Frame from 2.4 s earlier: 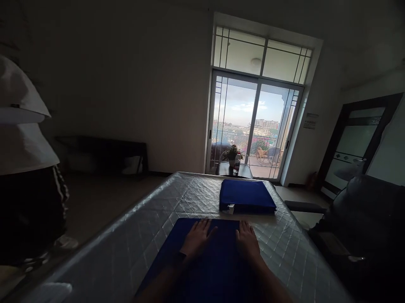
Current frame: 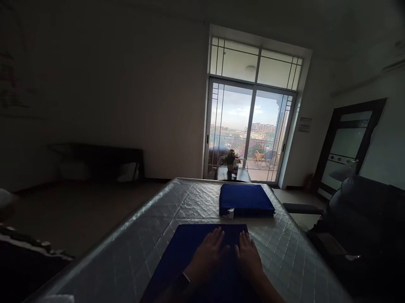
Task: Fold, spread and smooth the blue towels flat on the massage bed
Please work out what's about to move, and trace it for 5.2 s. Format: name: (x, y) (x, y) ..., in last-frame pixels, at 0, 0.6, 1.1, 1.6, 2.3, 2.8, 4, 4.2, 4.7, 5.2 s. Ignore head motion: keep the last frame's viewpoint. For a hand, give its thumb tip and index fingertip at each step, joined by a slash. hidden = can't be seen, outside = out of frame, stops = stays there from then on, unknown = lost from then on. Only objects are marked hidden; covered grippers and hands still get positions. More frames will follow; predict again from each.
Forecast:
left hand: (226, 247)/(225, 233) (208, 247)/(211, 234) (190, 243)/(190, 230) (189, 242)/(187, 230) (190, 241)/(184, 230) (189, 238)/(187, 229) (190, 234)/(186, 224) stops
right hand: (237, 247)/(240, 234) (238, 246)/(240, 234) (236, 246)/(240, 234) (236, 246)/(240, 235) (236, 235)/(240, 225) (236, 235)/(239, 225) (238, 235)/(239, 225) (238, 235)/(239, 225) (237, 239)/(239, 229) (237, 248)/(239, 236)

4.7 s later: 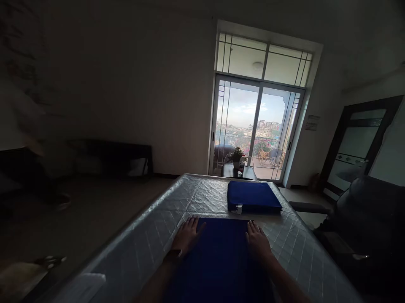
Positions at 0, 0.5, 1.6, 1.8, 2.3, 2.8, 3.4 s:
left hand: (203, 225)/(197, 217) (202, 226)/(198, 218) (205, 249)/(206, 235) (199, 249)/(199, 235) (200, 248)/(197, 233) (210, 246)/(208, 231) (235, 270)/(236, 250)
right hand: (247, 234)/(248, 224) (246, 242)/(248, 231) (247, 243)/(248, 231) (247, 243)/(249, 231) (247, 249)/(249, 236) (246, 260)/(249, 245) (249, 262)/(249, 246)

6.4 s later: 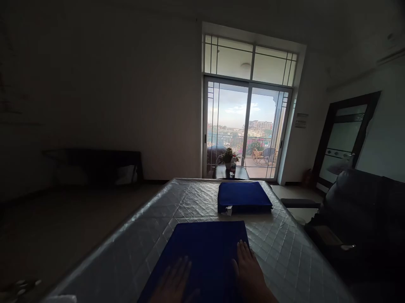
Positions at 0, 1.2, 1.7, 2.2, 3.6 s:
left hand: (201, 291)/(202, 262) (181, 257)/(178, 242) unknown
right hand: (234, 261)/(238, 245) (236, 261)/(239, 245) (233, 237)/(236, 227) (235, 230)/(237, 221) (236, 230)/(238, 221)

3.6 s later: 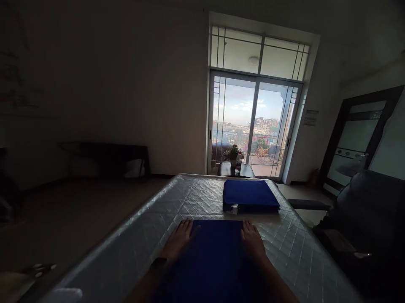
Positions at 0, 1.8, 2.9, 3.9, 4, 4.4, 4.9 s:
right hand: (242, 231)/(243, 221) (242, 231)/(243, 221) (242, 232)/(243, 221) (240, 243)/(244, 230) stops

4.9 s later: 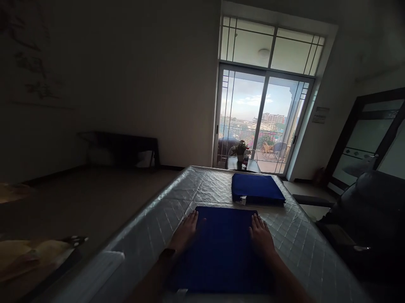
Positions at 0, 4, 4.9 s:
left hand: (203, 222)/(198, 213) (258, 277)/(257, 254) (183, 280)/(182, 256)

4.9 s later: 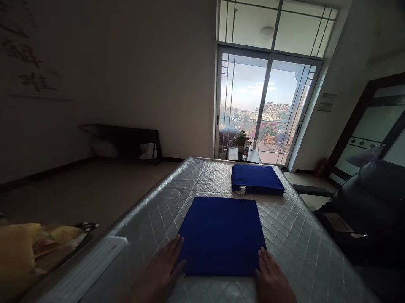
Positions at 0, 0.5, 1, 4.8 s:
left hand: (182, 263)/(181, 241) (256, 250)/(251, 230) unknown
right hand: (256, 274)/(255, 257) (251, 248)/(253, 233) (250, 248)/(254, 233) unknown

